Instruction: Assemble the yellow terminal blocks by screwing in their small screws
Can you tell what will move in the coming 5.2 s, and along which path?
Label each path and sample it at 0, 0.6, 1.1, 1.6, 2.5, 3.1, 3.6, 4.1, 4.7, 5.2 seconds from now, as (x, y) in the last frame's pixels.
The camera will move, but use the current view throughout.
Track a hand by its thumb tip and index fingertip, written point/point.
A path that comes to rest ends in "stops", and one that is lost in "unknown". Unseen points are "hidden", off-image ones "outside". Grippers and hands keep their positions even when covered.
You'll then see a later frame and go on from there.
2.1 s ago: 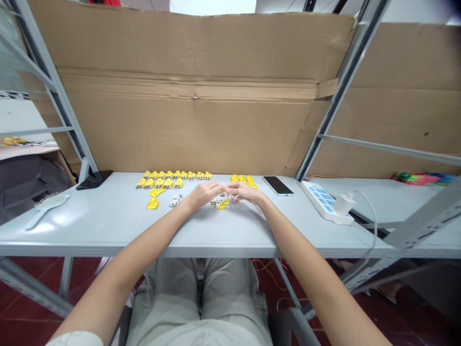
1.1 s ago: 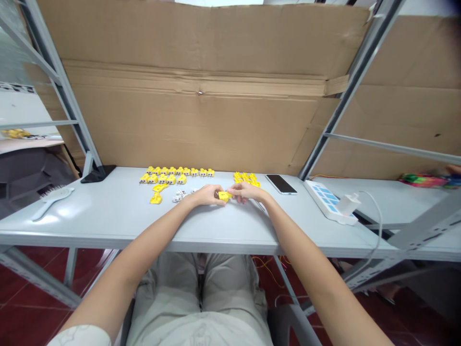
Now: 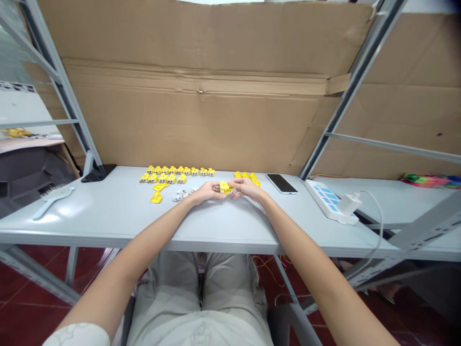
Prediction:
yellow terminal block: (225, 187) (224, 187) (224, 188) (222, 189) (222, 193) stops
small purple and red screwdriver: hidden hidden hidden hidden (250, 190) (254, 176) (252, 174) (252, 173) (241, 175) (237, 178)
left hand: (227, 198)/(229, 189) (227, 197)/(227, 190) (228, 190)/(227, 188) (228, 189)/(225, 189) (226, 198)/(222, 193) (224, 206)/(223, 197) stops
right hand: (225, 182)/(228, 187) (227, 185)/(228, 184) (226, 186)/(227, 186) (226, 186)/(226, 188) (249, 194)/(248, 189) (252, 173)/(255, 163) (251, 171)/(253, 163) (251, 170)/(255, 161) (242, 169)/(251, 164) (236, 173)/(244, 167)

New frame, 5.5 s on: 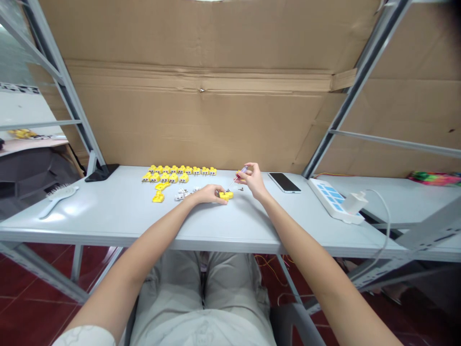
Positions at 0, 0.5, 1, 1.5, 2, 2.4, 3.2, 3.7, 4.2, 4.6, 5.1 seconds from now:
yellow terminal block: (225, 195) (226, 195) (226, 195) (230, 200) (230, 200) (230, 199) (231, 200) (230, 199) (225, 188) (195, 174) (193, 178)
small purple and red screwdriver: (238, 177) (239, 177) (237, 176) (234, 178) (233, 178) (233, 177) (232, 179) (234, 178) (241, 173) (246, 174) (248, 176)
left hand: (228, 204)/(225, 195) (228, 204)/(226, 195) (228, 204)/(226, 196) (231, 208)/(229, 199) (233, 208)/(230, 200) (232, 208)/(229, 200) (233, 208)/(229, 202) (231, 207)/(227, 200) (227, 194)/(223, 188) (199, 177)/(192, 176) (195, 180)/(193, 176)
right hand: (237, 173)/(246, 166) (237, 173)/(245, 167) (234, 171)/(242, 165) (230, 172)/(233, 164) (232, 169)/(234, 164) (231, 169)/(236, 167) (228, 172)/(235, 168) (228, 173)/(238, 167) (238, 165)/(250, 162) (245, 164)/(255, 161) (244, 167)/(250, 162)

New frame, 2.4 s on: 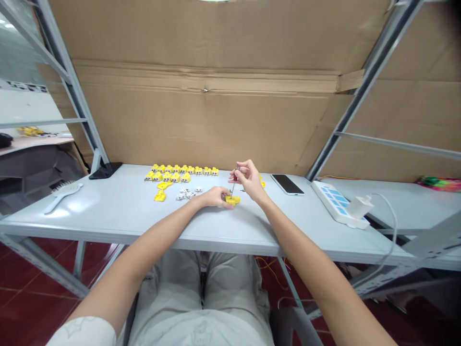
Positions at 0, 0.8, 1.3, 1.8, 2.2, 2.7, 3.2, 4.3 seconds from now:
yellow terminal block: (232, 200) (233, 201) (231, 199) (227, 189) (197, 174) (195, 177) (194, 177) (191, 178)
small purple and red screwdriver: (236, 178) (234, 179) (236, 179) (243, 173) (249, 175) (251, 177) (251, 178) hidden
left hand: (234, 209)/(231, 201) (234, 209)/(230, 202) (232, 207)/(228, 201) (228, 194)/(225, 189) (201, 177)/(194, 176) (197, 180)/(195, 176) (197, 179)/(192, 177) (165, 193)/(156, 190)
right hand: (233, 170)/(238, 167) (230, 172)/(237, 168) (231, 173)/(240, 168) (240, 166)/(253, 163) (248, 164)/(257, 162) (246, 168)/(253, 163) (248, 170)/(251, 165) (250, 189)/(251, 187)

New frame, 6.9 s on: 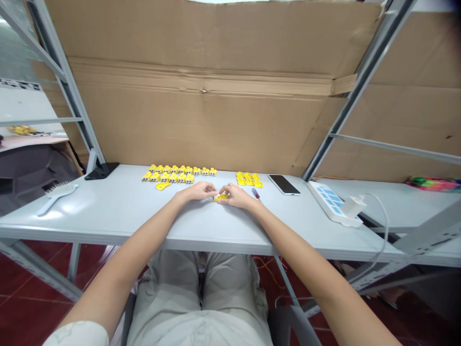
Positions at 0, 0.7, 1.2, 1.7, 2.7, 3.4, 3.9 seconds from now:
yellow terminal block base: (221, 198) (224, 184) (224, 187) (220, 198) stops
small white terminal insert: (215, 194) (218, 185) (219, 185) (215, 197) stops
left hand: (219, 195)/(216, 194) (221, 184)/(220, 187) (223, 187)/(221, 188) (219, 196)/(215, 197) (220, 203)/(221, 197) stops
right hand: (218, 201)/(220, 195) (218, 187)/(219, 183) (219, 187)/(218, 184) (242, 187)/(236, 187) (237, 191)/(234, 193) (224, 194)/(225, 198) (224, 195)/(225, 198)

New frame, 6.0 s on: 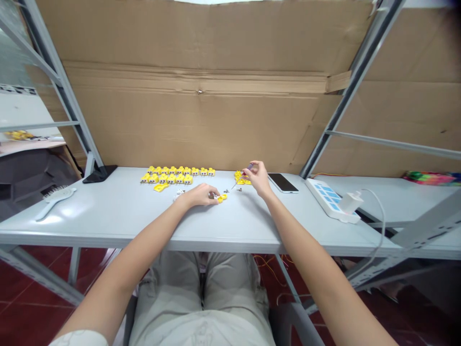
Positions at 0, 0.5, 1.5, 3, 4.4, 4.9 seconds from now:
small purple and red screwdriver: (244, 175) (239, 176) (237, 178) (235, 177) (232, 179) (230, 180)
right hand: (244, 169)/(249, 163) (238, 171)/(243, 166) (236, 172)/(243, 167) (235, 171)/(242, 166) (230, 173)/(233, 164) (227, 174)/(230, 165)

